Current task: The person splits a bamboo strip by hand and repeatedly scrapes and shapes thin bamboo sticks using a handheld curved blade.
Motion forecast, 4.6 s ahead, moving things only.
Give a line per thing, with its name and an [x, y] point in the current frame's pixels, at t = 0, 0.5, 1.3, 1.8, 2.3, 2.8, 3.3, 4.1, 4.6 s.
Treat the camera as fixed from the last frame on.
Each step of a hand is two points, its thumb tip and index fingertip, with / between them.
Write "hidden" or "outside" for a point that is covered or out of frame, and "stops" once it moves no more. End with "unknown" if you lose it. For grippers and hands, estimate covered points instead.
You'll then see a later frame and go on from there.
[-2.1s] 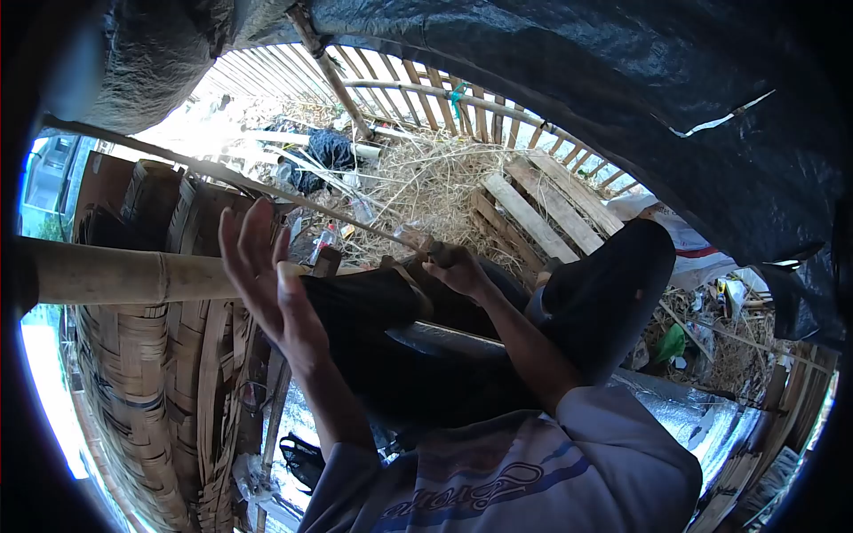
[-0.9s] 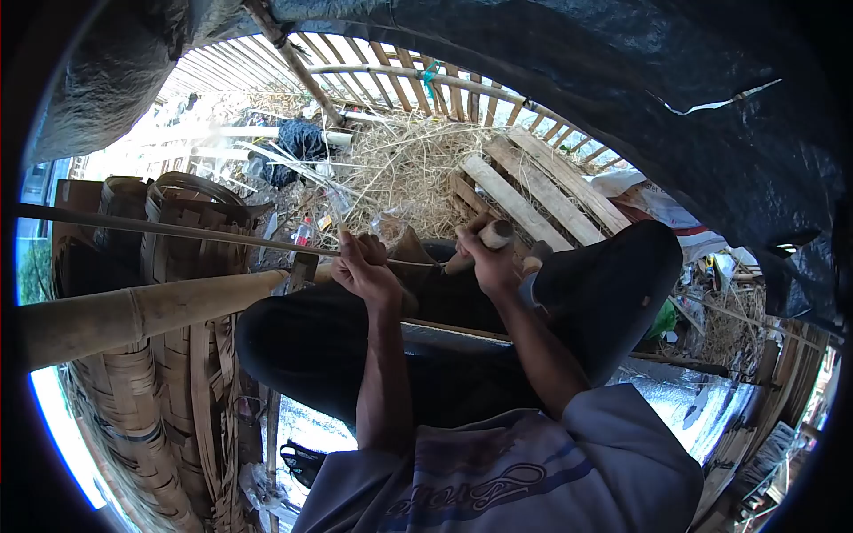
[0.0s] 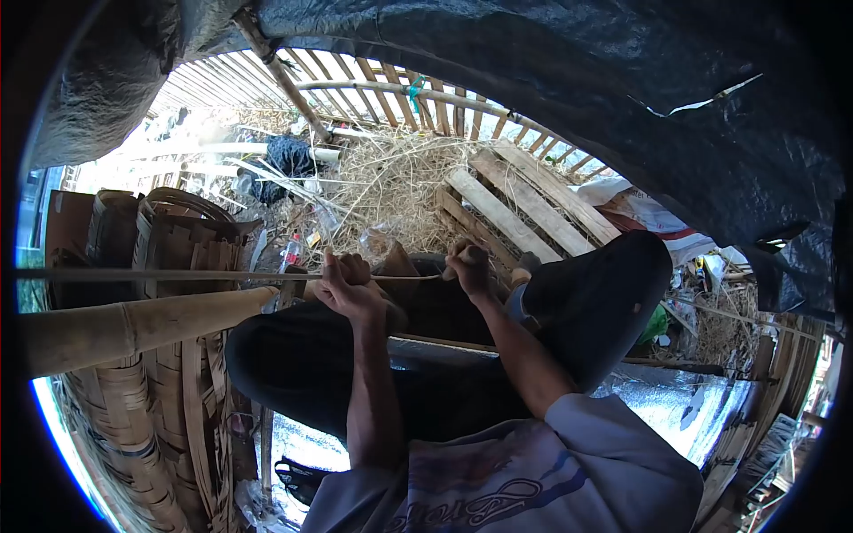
thin bamboo strip: [247, 276] [242, 290] [241, 296] [241, 297] [254, 296] [261, 293] [262, 293] [273, 287] [272, 288]

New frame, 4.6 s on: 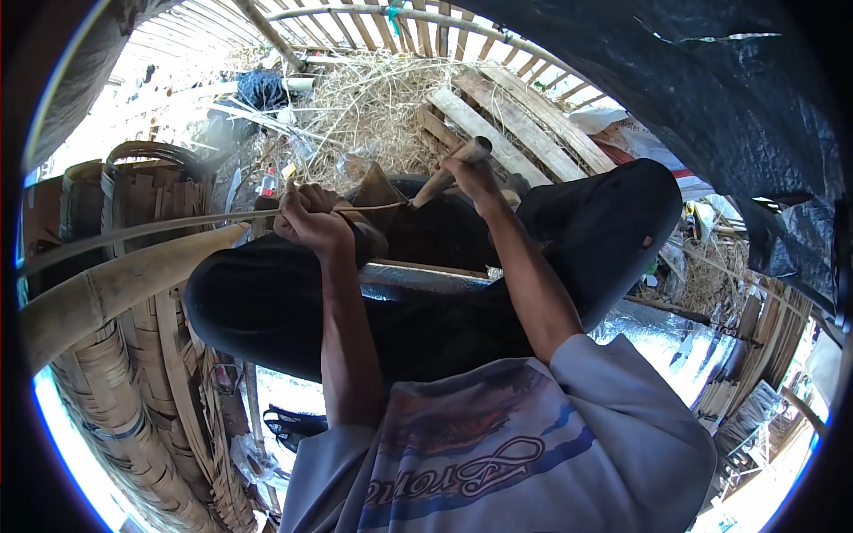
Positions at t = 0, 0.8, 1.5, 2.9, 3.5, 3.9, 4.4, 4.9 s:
thin bamboo strip: [229, 216] [228, 216] [223, 212] [224, 215] [212, 207] [216, 120] [228, 118] [274, 111]
curved blade with wooden handle: [443, 177] [446, 175] [445, 183] [444, 187] [441, 186] [451, 170] [460, 165] [483, 127]
left hand: [285, 181]/[302, 217] [284, 180]/[302, 216] [281, 174]/[299, 210] [271, 179]/[291, 211] [273, 173]/[294, 204] [331, 150]/[345, 158] [362, 164]/[362, 163] [324, 148]/[326, 124]
right hand: [444, 159]/[444, 162] [438, 165]/[441, 170] [438, 171]/[441, 174] [434, 180]/[438, 179] [426, 190]/[431, 185] [449, 163]/[452, 157] [455, 158]/[461, 155] [527, 134]/[540, 123]

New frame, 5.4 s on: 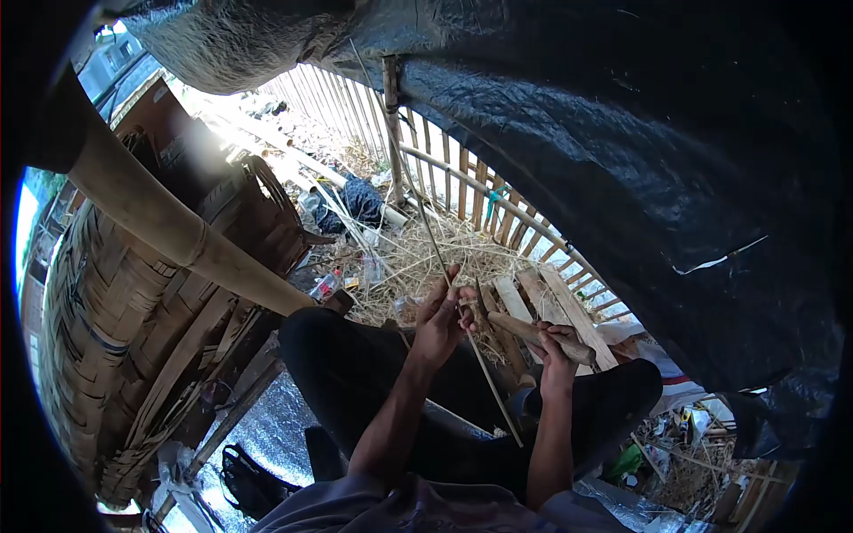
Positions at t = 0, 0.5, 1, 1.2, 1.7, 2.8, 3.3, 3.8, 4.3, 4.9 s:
thin bamboo strip: [435, 245] [422, 200] [429, 240] [422, 248] [419, 237] [398, 210] [356, 179] [312, 105] [234, 123] [380, 255]
curved blade with wooden handle: [526, 332] [510, 340] [507, 341] [506, 340] [510, 347] [488, 365] [483, 374] [536, 331] [521, 340] [533, 335]
left hand: [452, 294]/[454, 269] [457, 296]/[462, 270] [446, 289]/[453, 278] [445, 286]/[452, 284] [452, 286]/[455, 291] [428, 275]/[434, 278] [386, 231]/[380, 208] [308, 102]/[316, 74] [237, 134]/[262, 95] [383, 332]/[395, 333]
right hand: [544, 337]/[553, 331] [515, 343]/[526, 338] [513, 342]/[518, 340] [511, 341]/[517, 340] [496, 347]/[502, 345] [468, 368]/[472, 364] [464, 377]/[470, 370] [532, 332]/[539, 327] [514, 341]/[523, 337] [567, 335]/[578, 332]

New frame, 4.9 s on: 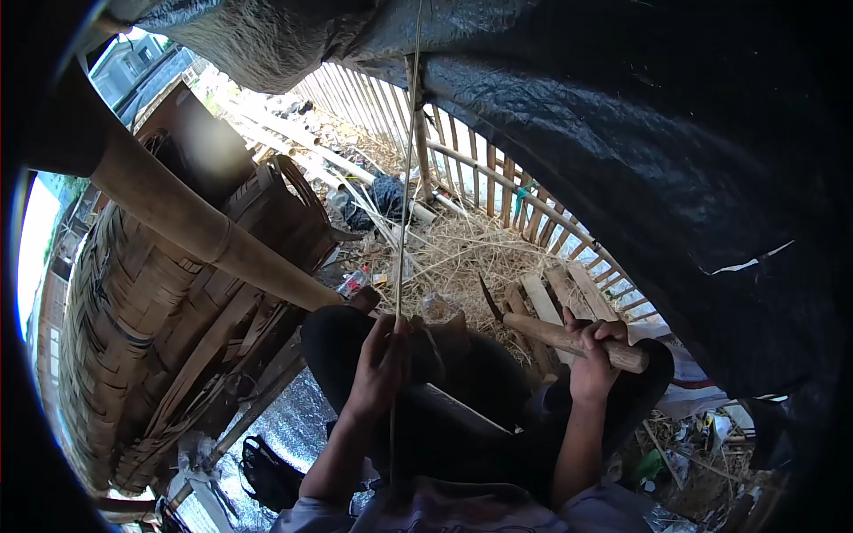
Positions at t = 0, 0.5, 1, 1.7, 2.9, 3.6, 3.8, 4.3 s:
thin bamboo strip: [401, 253] [463, 313] [466, 316] [457, 309] [457, 312] [478, 321] [477, 313] [464, 312]
curved blade with wooden handle: [553, 336] [536, 361] [500, 369] [506, 364] [499, 374] [516, 365] [523, 375] [504, 366]
left hand: [402, 329]/[414, 331] [455, 334]/[464, 342] [459, 336]/[463, 347] [451, 331]/[453, 342] [448, 329]/[451, 342] [464, 336]/[462, 351] [468, 336]/[464, 353] [454, 332]/[452, 348]
right hand: [587, 337]/[598, 334] [604, 408]/[595, 391] [494, 452]/[510, 433] [518, 442]/[527, 424] [491, 448]/[499, 434] [495, 437]/[504, 425] [517, 453]/[526, 441] [494, 443]/[501, 429]

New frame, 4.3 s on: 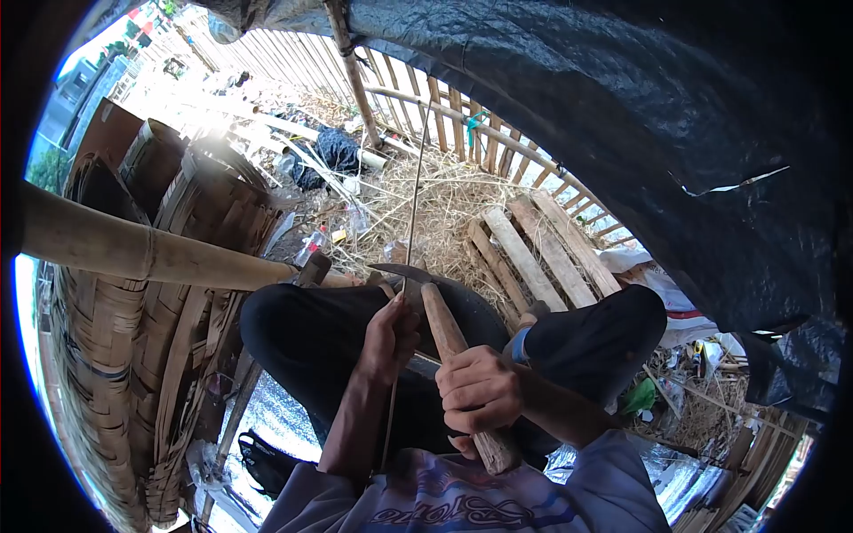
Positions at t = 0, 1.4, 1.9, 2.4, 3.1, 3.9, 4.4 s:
thin bamboo strip: [407, 270] [432, 282] [423, 285] [417, 292] [416, 298] [413, 288] [423, 300]
curved blade with wooden handle: [450, 340] [479, 257] [475, 269] [466, 284] [483, 296] [459, 367] [461, 327]
left hand: [399, 295]/[399, 315] [425, 311]/[423, 331] [420, 308]/[422, 323] [417, 307]/[417, 323] [421, 314]/[431, 318] [416, 306]/[424, 309] [426, 313]/[431, 319]
right hand: [450, 434]/[456, 417] [478, 322]/[487, 310] [491, 321]/[498, 311] [473, 345]/[477, 340] [501, 358]/[508, 351] [474, 476]/[486, 449] [453, 430]/[466, 401]

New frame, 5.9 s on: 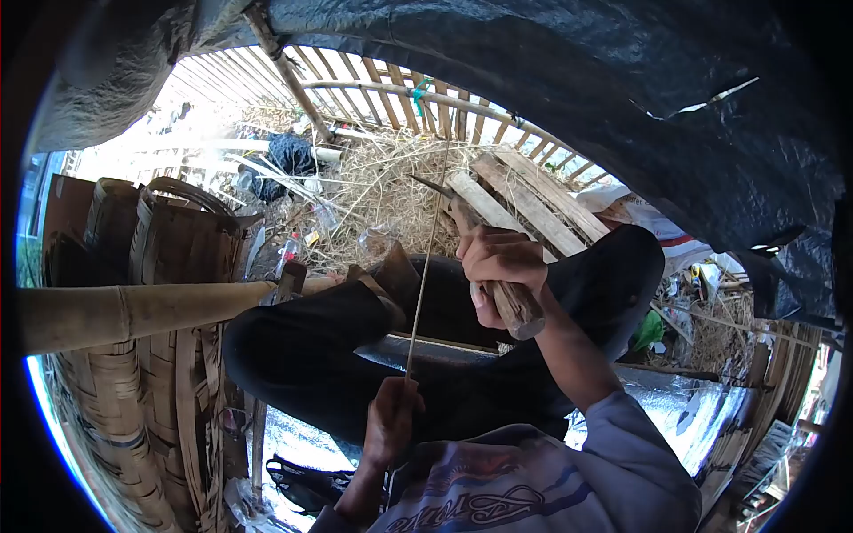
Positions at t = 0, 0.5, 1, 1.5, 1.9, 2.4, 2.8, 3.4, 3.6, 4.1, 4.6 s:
thin bamboo strip: [417, 313] [401, 304] [383, 269] [371, 264] [408, 286] [386, 289] [390, 282] [404, 269] [396, 269] [411, 259] [413, 279]
curved blade with wooden handle: [473, 237] [485, 299] [463, 345] [426, 340] [435, 288] [433, 327] [443, 319] [434, 274] [430, 330] [509, 206] [501, 225]
left hand: [412, 386]/[412, 389] [402, 363]/[406, 359] [389, 303]/[395, 298] [378, 302]/[388, 302] [406, 317]/[413, 312] [391, 308]/[399, 304] [394, 304]/[404, 301] [404, 310]/[413, 305] [397, 308]/[408, 303] [411, 313]/[414, 307] [411, 331]/[412, 321]
right hand: [472, 288]/[477, 282] [532, 348]/[533, 340] [507, 453]/[511, 418] [445, 445]/[451, 419] [430, 381]/[424, 364] [440, 422]/[448, 400] [450, 417]/[455, 396] [433, 383]/[433, 355] [444, 421]/[448, 402] [588, 146]/[583, 147] [558, 153]/[555, 165]

